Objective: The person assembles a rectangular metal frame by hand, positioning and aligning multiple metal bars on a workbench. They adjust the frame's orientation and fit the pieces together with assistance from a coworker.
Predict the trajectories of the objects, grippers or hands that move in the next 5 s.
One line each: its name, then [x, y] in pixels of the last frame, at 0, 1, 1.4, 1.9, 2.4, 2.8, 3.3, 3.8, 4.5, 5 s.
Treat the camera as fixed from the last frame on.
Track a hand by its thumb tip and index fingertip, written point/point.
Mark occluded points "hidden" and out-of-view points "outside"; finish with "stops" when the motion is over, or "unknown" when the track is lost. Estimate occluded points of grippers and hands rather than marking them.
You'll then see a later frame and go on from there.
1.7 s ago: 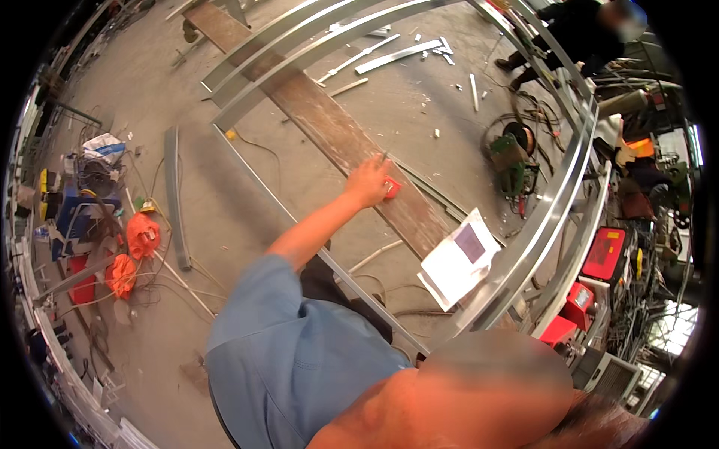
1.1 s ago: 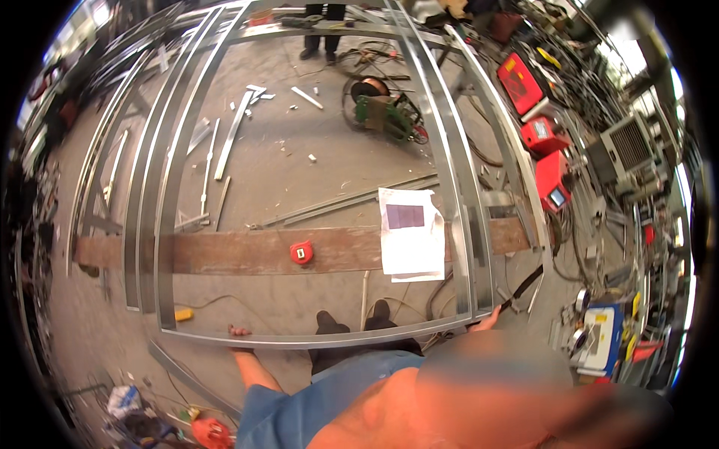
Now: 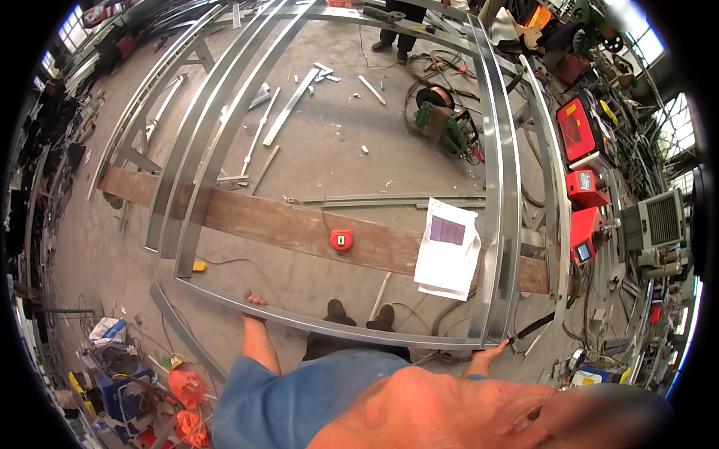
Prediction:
large rectangular metal frame: [354, 157] [316, 174] [319, 179] [327, 189] [371, 154] [383, 150] [379, 159] [376, 156] [374, 160] [369, 160]
left hand: [239, 295]/[245, 288] [190, 290]/[202, 280] [195, 272]/[204, 268] [220, 304]/[223, 300] [246, 285]/[251, 282] [255, 273]/[259, 270] [247, 284]/[251, 283] [247, 284]/[251, 285] [245, 288]/[251, 292] [239, 278]/[246, 284]
right hand: [508, 339]/[497, 330] [471, 316]/[462, 320] [402, 314]/[401, 321] [386, 316]/[388, 322] [386, 306]/[385, 309] [382, 307]/[377, 309] [377, 309]/[381, 313] [378, 309]/[381, 315] [377, 308]/[382, 313] [376, 310]/[374, 311]

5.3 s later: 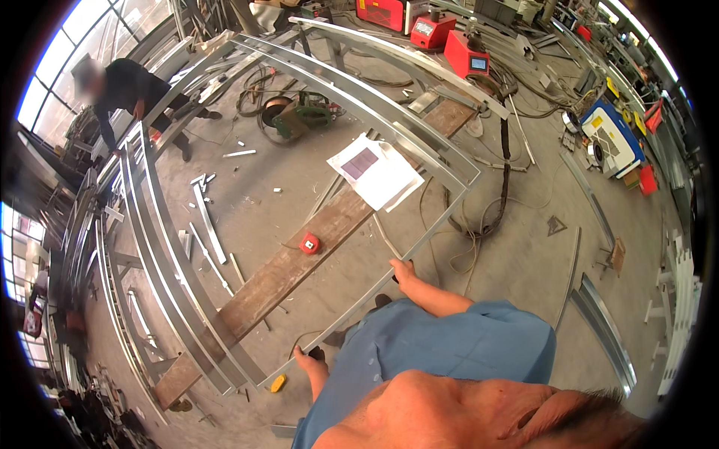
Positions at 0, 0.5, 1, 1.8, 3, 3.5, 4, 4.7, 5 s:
large rectangular metal frame: [281, 191] [281, 191] [278, 212] [285, 189] stops
narrow rectangular metal frame: [155, 281] [155, 281] [155, 281] [152, 280] [226, 218] [350, 111] [401, 98] [429, 109] [421, 108]
left hand: [296, 347]/[304, 346] [297, 345]/[304, 346] [296, 356]/[308, 365] [235, 379]/[233, 378] [284, 335]/[281, 321] [432, 206]/[400, 189] [466, 174]/[433, 167] [470, 178]/[438, 173] [469, 178]/[440, 180]
right hand: [391, 260]/[393, 264] [394, 258]/[394, 261] [397, 253]/[398, 256] [249, 365]/[255, 354] [297, 321]/[294, 287] [441, 182]/[421, 171] [476, 154]/[457, 150] stops

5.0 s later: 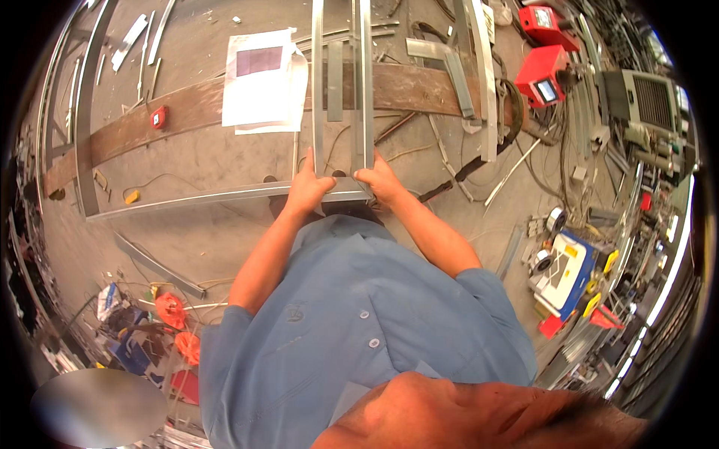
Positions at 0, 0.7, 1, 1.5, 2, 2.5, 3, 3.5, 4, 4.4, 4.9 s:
narrow rectangular metal frame: [340, 56] [344, 51] [343, 40] [342, 18] [337, 11] [338, 4] [332, 21] [331, 27] [325, 35] [320, 60] [349, 66]
left hand: [330, 181]/[307, 149] [344, 176]/[316, 150] [342, 177]/[318, 152] [345, 174]/[317, 149] [335, 158]/[314, 136] [321, 157]/[314, 135] [314, 172]/[312, 143] [308, 174]/[306, 149] [319, 163]/[312, 147] [316, 160]/[315, 149] [340, 181]/[313, 155]
right hand: [358, 173]/[356, 142] [368, 158]/[363, 148] [368, 157]/[361, 152] [368, 144]/[354, 144] [368, 139]/[349, 138] [347, 136]/[357, 112] [346, 142]/[359, 116] [340, 145]/[357, 119] [366, 141]/[355, 130] [359, 137]/[350, 128] [366, 161]/[360, 151]

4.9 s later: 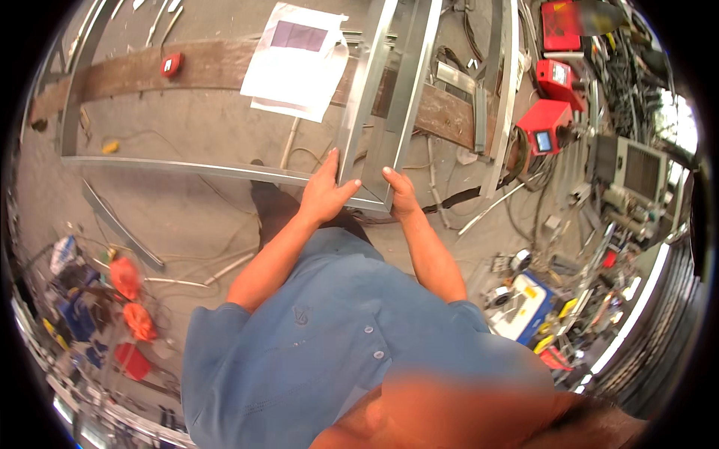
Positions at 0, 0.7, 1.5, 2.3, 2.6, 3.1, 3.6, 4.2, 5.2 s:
narrow rectangular metal frame: [395, 73] [379, 59] [386, 66] [378, 62] [378, 59] [379, 61] [377, 58] [393, 37] [380, 90]
left hand: [357, 183]/[332, 150] [329, 119]/[331, 126] [340, 131]/[333, 122] [357, 185]/[339, 143] [357, 187]/[340, 146] [357, 188]/[340, 146] [357, 183]/[338, 144] [364, 181]/[343, 143] [329, 203]/[330, 197]
right hand: [385, 170]/[376, 159] [393, 173]/[381, 165] [390, 175]/[388, 161] [389, 182]/[384, 160] [391, 185]/[389, 160] [391, 186]/[389, 165] [397, 157]/[426, 140] [373, 92]/[377, 93] [359, 88]/[368, 93]

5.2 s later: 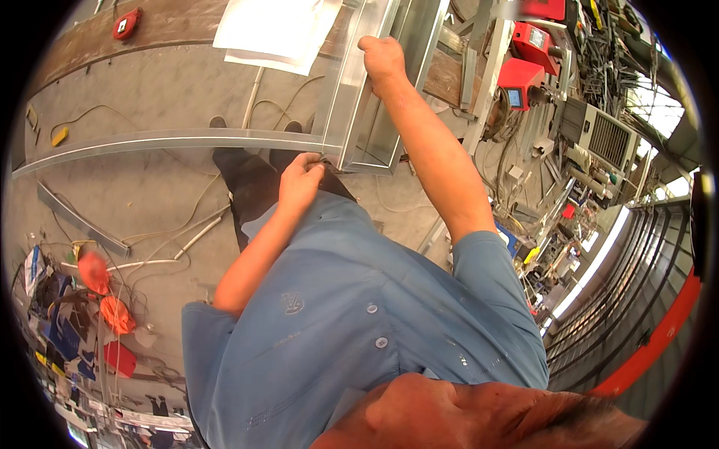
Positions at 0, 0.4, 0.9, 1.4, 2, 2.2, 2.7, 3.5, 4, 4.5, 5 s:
narrow rectangular metal frame: [395, 51] [400, 42] [419, 22] outside outside outside [410, 32] outside stops
left hand: [320, 167]/[318, 159] [330, 176]/[318, 137] [329, 173]/[312, 133] [306, 98]/[323, 69] outside outside outside unknown
right hand: [361, 43]/[366, 47] [362, 42]/[368, 47] [357, 40]/[361, 50] [349, 34]/[355, 39] [341, 24]/[341, 30] [336, 24]/[338, 29] [371, 27]/[394, 34] [198, 151]/[204, 112] [153, 162]/[160, 130] [179, 217]/[194, 196] [287, 232]/[297, 217]

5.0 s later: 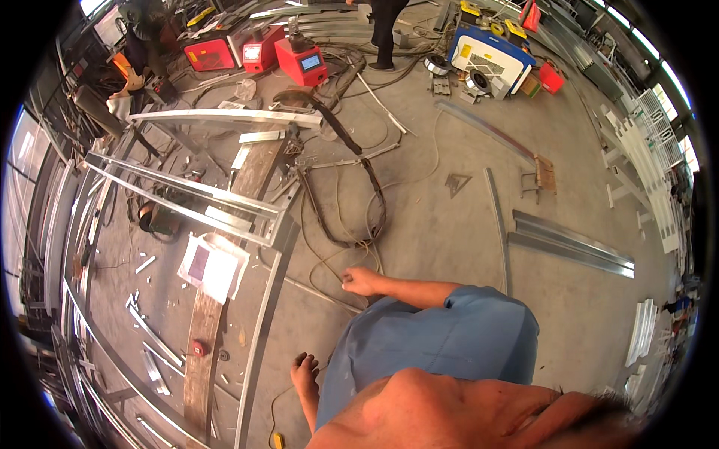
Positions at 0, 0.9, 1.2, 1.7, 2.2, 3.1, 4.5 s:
left hand: [309, 360]/[306, 355] [325, 360]/[322, 356] [319, 361]/[316, 356] [316, 352]/[311, 345] [323, 352]/[318, 345] [326, 361]/[321, 355] [336, 324]/[332, 314]
right hand: [343, 287]/[343, 275] [335, 272]/[331, 261] [337, 280]/[336, 267] [351, 275]/[351, 260] [347, 274]/[347, 261] [338, 278]/[335, 263] [409, 214]/[408, 200]

